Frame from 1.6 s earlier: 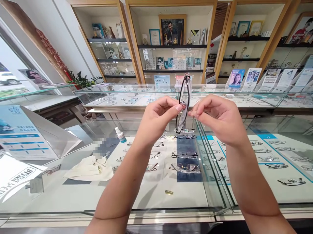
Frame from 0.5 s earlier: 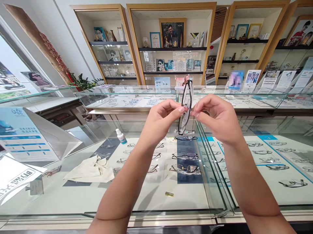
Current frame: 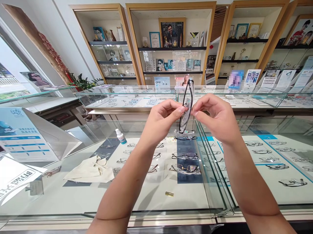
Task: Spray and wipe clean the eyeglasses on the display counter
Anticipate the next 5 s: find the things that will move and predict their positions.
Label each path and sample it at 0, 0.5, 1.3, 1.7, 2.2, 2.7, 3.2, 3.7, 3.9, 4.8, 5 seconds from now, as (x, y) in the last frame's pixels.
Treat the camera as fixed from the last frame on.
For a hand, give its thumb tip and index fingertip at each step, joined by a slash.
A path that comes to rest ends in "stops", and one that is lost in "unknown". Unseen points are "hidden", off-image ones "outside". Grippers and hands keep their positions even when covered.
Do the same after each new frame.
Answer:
black-framed eyeglasses: (186, 107) (189, 108) (179, 102) (177, 103) (182, 102) (182, 103) (183, 102) (179, 101) (173, 98) (167, 95) (172, 98)
left hand: (191, 107)/(182, 113) (194, 109)/(185, 114) (177, 105)/(171, 109) (175, 108)/(169, 111) (184, 107)/(177, 110) (185, 108)/(178, 112) (184, 105)/(178, 110) (181, 101)/(174, 106) (173, 97)/(168, 102) (165, 93)/(160, 99) (172, 97)/(166, 102)
right hand: (192, 113)/(197, 113) (189, 114)/(198, 113) (202, 106)/(205, 104) (204, 105)/(207, 104) (195, 111)/(194, 114) (191, 110)/(186, 103) (188, 112)/(183, 97) (188, 112)/(184, 99) (189, 110)/(186, 100) (197, 106)/(199, 89) (199, 105)/(206, 78)

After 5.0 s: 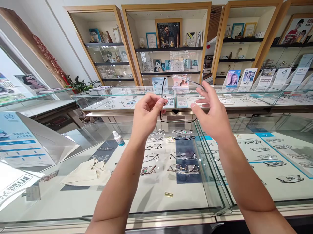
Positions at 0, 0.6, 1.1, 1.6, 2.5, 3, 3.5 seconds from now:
black-framed eyeglasses: (168, 99) (172, 101) (169, 100) (173, 117) (189, 129) stops
left hand: (167, 98)/(162, 103) (173, 102)/(168, 107) (170, 99)/(166, 104) (176, 121)/(174, 123) (124, 131)/(123, 127) (116, 136)/(111, 132) (127, 134)/(125, 132)
right hand: (195, 105)/(201, 78) (192, 106)/(196, 82) (181, 113)/(183, 106) (171, 127)/(170, 126) (185, 135)/(182, 134) (187, 133)/(184, 133) (188, 132)/(184, 133)

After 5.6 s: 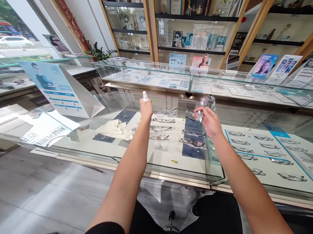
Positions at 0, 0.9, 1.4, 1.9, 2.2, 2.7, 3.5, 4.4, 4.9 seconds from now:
black-framed eyeglasses: (204, 109) (203, 110) (202, 110) (202, 111) (202, 110) (201, 109) (207, 110) (212, 107) (198, 110)
small white spray bottle with blue label: (146, 99) (142, 109) stops
cream cleaning cloth: (115, 129) (115, 129) (112, 127) (108, 124) (120, 105) (183, 117) (182, 115) (184, 115) (179, 115)
left hand: (151, 101)/(149, 101) (132, 109)/(127, 104) unknown
right hand: (202, 108)/(197, 111) (201, 110)/(198, 113) (202, 110)/(197, 113) (200, 110)/(195, 114) (199, 110)/(194, 114) (202, 109)/(195, 112) (211, 104)/(209, 106) (215, 102)/(213, 103) (201, 109)/(196, 112)

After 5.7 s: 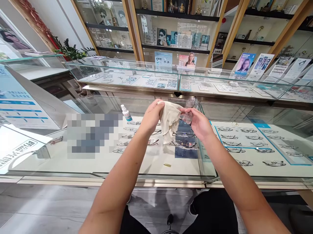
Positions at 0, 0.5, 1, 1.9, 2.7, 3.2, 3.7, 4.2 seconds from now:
black-framed eyeglasses: (189, 110) (196, 110) (202, 107) (182, 116) (180, 117) stops
cream cleaning cloth: (169, 119) (169, 121) (172, 115) (168, 119) (176, 117) stops
left hand: (166, 102)/(163, 108) (165, 103)/(165, 105) (168, 100)/(165, 106) (167, 104)/(164, 108) (175, 105)/(168, 111) (179, 110)/(174, 113) (177, 109)/(176, 109) (180, 107)/(174, 106)
right hand: (191, 108)/(188, 111) (198, 105)/(195, 109) (204, 101)/(202, 105) (181, 115)/(177, 120) (179, 116)/(175, 122) (178, 117)/(175, 125) (177, 118)/(175, 126) (179, 120)/(176, 128)

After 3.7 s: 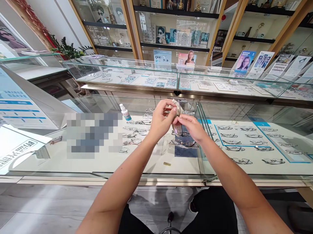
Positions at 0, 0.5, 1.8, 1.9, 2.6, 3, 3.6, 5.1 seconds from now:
black-framed eyeglasses: (178, 118) (178, 118) (179, 119) (178, 118) (181, 117) (180, 116) (178, 119) (189, 108)
cream cleaning cloth: (176, 114) (175, 115) (179, 113) (179, 113) (178, 118) (175, 117) (174, 117) (187, 126)
left hand: (176, 108)/(175, 108) (179, 107)/(173, 105) (184, 110)/(178, 114) (181, 107)/(177, 114) (180, 115)/(180, 112) (184, 114)/(180, 117) (181, 107)/(178, 114) (186, 113)/(187, 125)
right hand: (176, 118)/(174, 125) (178, 119)/(175, 127) (179, 120)/(178, 130) (177, 121)/(177, 131) (182, 118)/(180, 124) (181, 119)/(180, 126) (179, 121)/(178, 129) (191, 109)/(187, 112)

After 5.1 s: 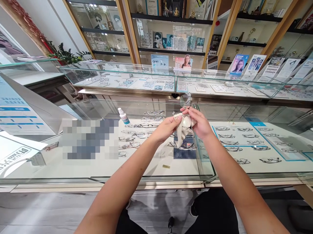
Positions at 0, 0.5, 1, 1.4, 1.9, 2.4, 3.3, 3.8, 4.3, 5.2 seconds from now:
left hand: (183, 115)/(184, 126) (186, 122)/(185, 128) (189, 124)/(186, 125) (184, 116)/(181, 126) (182, 113)/(180, 123) (184, 116)/(182, 123) (187, 122)/(185, 122) (188, 124)/(186, 122) (188, 126)/(184, 122) (188, 121)/(181, 124)
right hand: (187, 111)/(184, 114) (185, 112)/(181, 115) (186, 111)/(180, 114) (184, 112)/(179, 113) (182, 115)/(174, 111) (184, 113)/(176, 111) (185, 112)/(177, 110) (186, 112)/(179, 110) (185, 112)/(178, 110) (184, 114)/(177, 111)

